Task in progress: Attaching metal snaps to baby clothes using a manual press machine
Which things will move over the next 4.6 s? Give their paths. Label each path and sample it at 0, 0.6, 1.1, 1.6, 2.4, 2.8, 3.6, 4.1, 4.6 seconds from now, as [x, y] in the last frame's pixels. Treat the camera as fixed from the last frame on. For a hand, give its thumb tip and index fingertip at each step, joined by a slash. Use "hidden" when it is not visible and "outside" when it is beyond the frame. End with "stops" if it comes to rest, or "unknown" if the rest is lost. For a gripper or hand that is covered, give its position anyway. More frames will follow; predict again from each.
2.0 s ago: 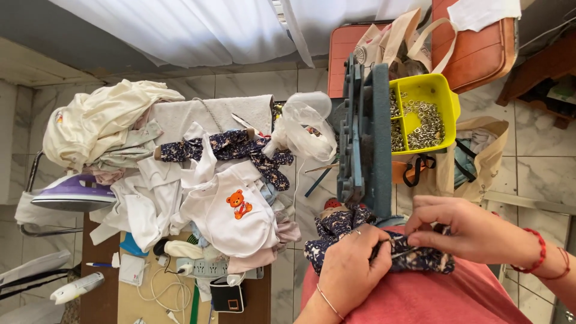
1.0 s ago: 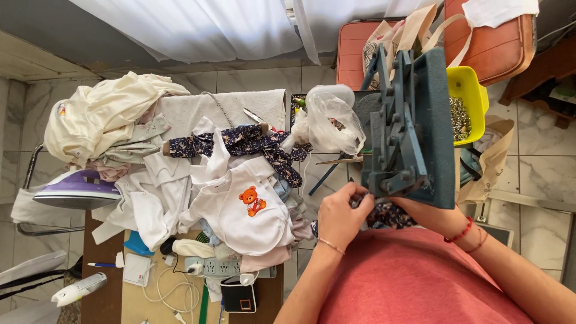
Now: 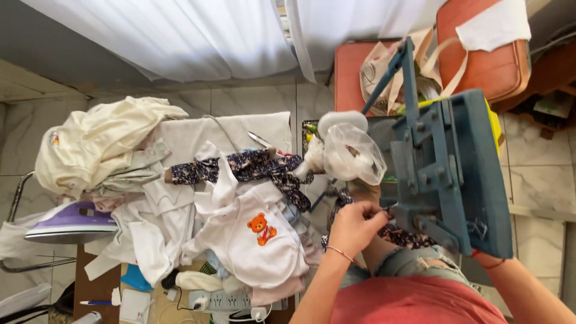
navy floral baby onesie: [396, 234] [399, 249] [407, 273] [419, 268] [410, 263] [273, 239] [244, 182] hidden hidden
left hand: [385, 212]/[383, 214] [398, 248]/[401, 242] [466, 302]/[468, 300] [501, 305]/[496, 301] [411, 289]/[398, 309] [241, 256]/[244, 236] unknown
right hand: [414, 209]/[407, 195] [426, 262]/[415, 232] [477, 306]/[482, 306] [486, 300]/[484, 282] [465, 288]/[446, 253] [461, 281]/[437, 257] [482, 300]/[470, 272] [458, 248]/[452, 237] [426, 212]/[425, 206]

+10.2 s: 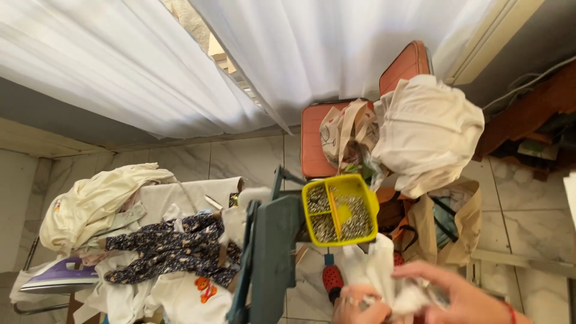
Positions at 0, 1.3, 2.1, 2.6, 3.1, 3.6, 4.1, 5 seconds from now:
small white baby garment: [383, 277] outside outside outside outside outside outside [282, 317]
left hand: [380, 312]/[386, 301] outside outside outside outside outside outside [270, 311]/[280, 309]
right hand: [426, 313]/[390, 277] [329, 189]/[337, 191] [324, 228]/[325, 229] [297, 289]/[308, 304] [344, 219]/[349, 217] [350, 217]/[353, 217] [343, 219]/[346, 219] [298, 289]/[295, 280]

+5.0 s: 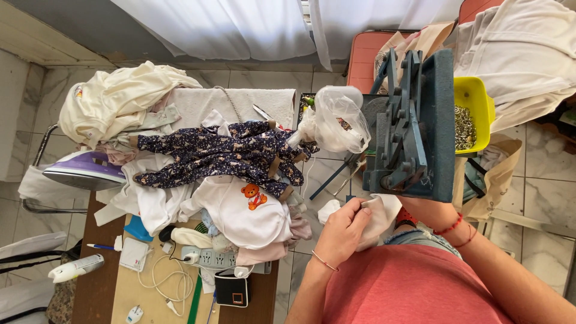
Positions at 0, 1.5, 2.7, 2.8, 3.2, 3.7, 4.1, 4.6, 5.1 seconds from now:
small white baby garment: [373, 219] [364, 201] [379, 230] [379, 226] [372, 229] [380, 233] [383, 231] [389, 229] [387, 228]
left hand: [366, 209]/[373, 210] [364, 184]/[363, 190] [386, 225]/[379, 236] [387, 224]/[383, 231] [379, 225]/[378, 228] [383, 227]/[381, 231] [382, 225]/[382, 230] [385, 223]/[386, 229] [380, 223]/[382, 226]
right hand: [394, 192]/[386, 186] [392, 204]/[389, 189] [425, 106]/[430, 116] [432, 99]/[433, 110] [432, 111]/[437, 116] [422, 115]/[424, 126] [389, 186]/[378, 172] [448, 122]/[447, 123] [444, 113]/[442, 113]

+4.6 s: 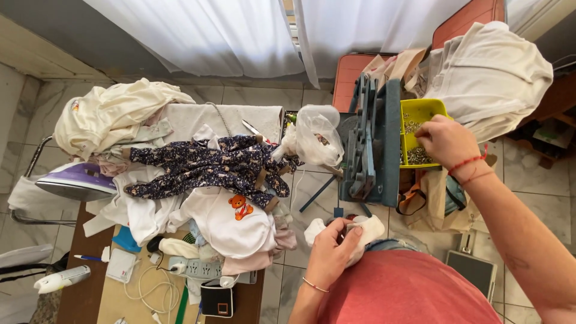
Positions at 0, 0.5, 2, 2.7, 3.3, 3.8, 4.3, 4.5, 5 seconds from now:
small white baby garment: [362, 234] [360, 233] [356, 235] [344, 238] [365, 233] [350, 207] [348, 215] stops
left hand: [358, 228]/[359, 234] [353, 229]/[356, 231] [354, 231]/[356, 234] [319, 233]/[321, 238] [359, 221]/[363, 216] [343, 198]/[342, 199] [341, 197]/[342, 199] stops
right hand: [417, 137]/[417, 138] [413, 130]/[413, 129] [361, 193]/[346, 183] [389, 245]/[377, 226] [370, 222]/[358, 215] [372, 197]/[366, 193] [367, 198]/[363, 192] [377, 200]/[368, 195] [371, 201]/[366, 189]

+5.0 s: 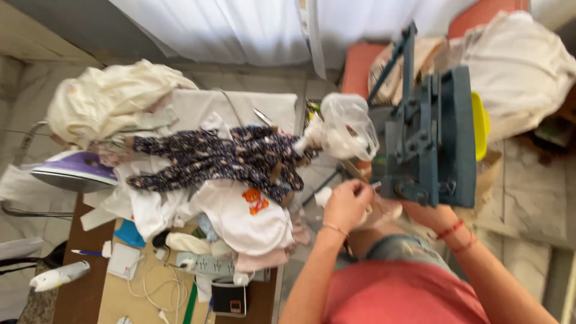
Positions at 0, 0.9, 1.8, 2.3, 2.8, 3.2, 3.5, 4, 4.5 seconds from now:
small white baby garment: [378, 210] [401, 228] [434, 243] [468, 234] [570, 279] outside outside outside outside
left hand: [370, 189]/[370, 192] [401, 220]/[395, 230] [453, 249]/[444, 243] [497, 255]/[498, 258] [569, 302]/outside outside outside outside outside
right hand: [398, 196]/[394, 185] [413, 226]/[409, 218] [465, 217]/[454, 224] [513, 270]/[501, 258] [571, 321]/outside outside outside outside outside

